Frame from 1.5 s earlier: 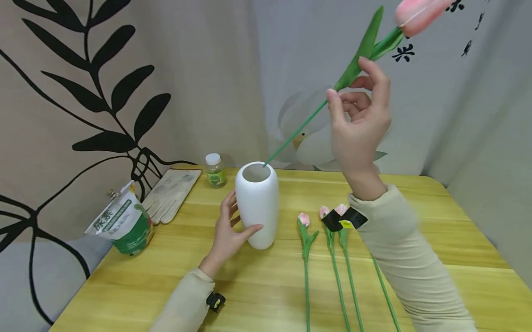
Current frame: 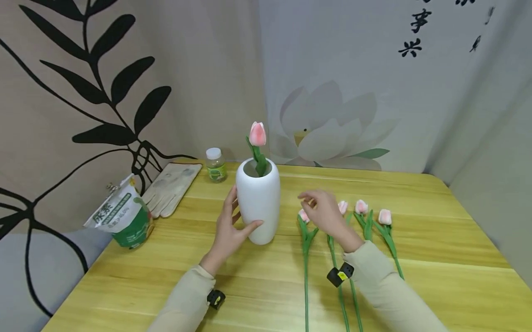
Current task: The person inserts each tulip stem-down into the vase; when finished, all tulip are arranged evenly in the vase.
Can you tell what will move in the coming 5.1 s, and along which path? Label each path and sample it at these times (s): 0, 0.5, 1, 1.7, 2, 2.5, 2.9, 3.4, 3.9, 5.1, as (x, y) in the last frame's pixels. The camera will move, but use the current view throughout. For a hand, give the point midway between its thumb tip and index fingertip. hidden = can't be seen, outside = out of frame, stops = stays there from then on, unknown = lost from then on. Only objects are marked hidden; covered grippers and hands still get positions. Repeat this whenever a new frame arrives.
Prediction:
pink tulip with green stem: (306, 255) (299, 253) (302, 252) (357, 164) (389, 111) (282, 130) (244, 161) stops
pink tulip with green stem: (332, 251) (332, 251) (332, 251) (332, 251) (332, 251) (332, 251) (332, 251) (332, 251) (332, 251) (330, 190)
right hand: (294, 200) (291, 244) (292, 239) (350, 159) (395, 100) (279, 122) (245, 171) (271, 177) (327, 230) (324, 180)

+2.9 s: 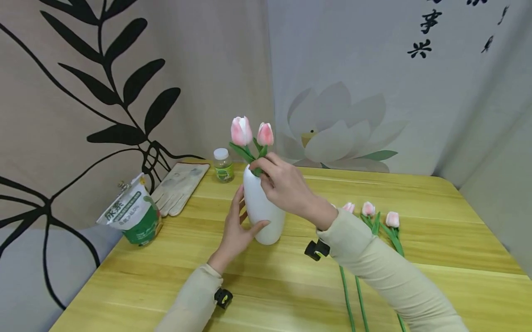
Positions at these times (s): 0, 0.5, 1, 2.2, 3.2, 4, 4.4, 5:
pink tulip with green stem: (343, 274) (343, 274) (343, 274) (337, 190) (279, 155) (273, 159) stops
pink tulip with green stem: (358, 283) (358, 283) (358, 283) (358, 283) (358, 283) (358, 283) (358, 283) (351, 245)
right hand: (253, 171) (279, 177) (333, 231) (331, 181) (276, 154) (306, 185) (342, 235) (337, 232)

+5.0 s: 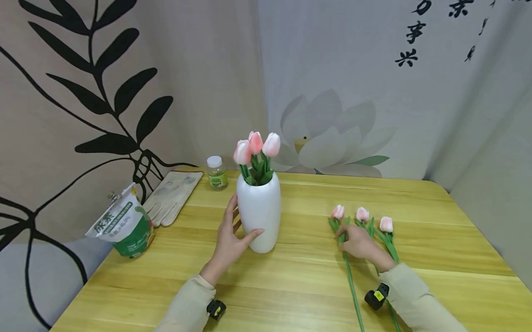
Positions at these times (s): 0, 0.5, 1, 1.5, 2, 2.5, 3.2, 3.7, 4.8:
pink tulip with green stem: (345, 251) (339, 182) (340, 111) (270, 157) (260, 176) (269, 161) stops
pink tulip with green stem: (368, 229) (368, 229) (368, 229) (368, 229) (368, 229) (368, 229) (363, 249) (350, 166) (249, 168)
right hand: (332, 238) (328, 175) (336, 106) (263, 154) (264, 186) (345, 213) (351, 240) (341, 166) (248, 175)

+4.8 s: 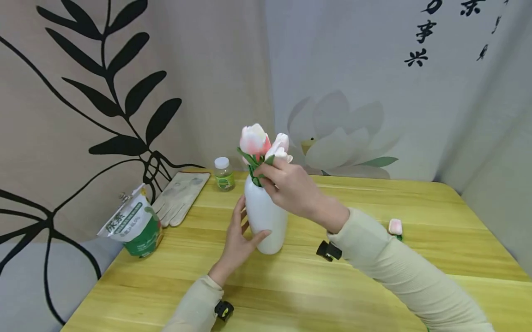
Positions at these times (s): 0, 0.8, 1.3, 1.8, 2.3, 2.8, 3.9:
pink tulip with green stem: (398, 234) (398, 234) (398, 234) (393, 257) (388, 133) (308, 114) (276, 175)
right hand: (255, 176) (294, 228) (391, 254) (378, 252) (376, 133) (298, 114) (279, 184)

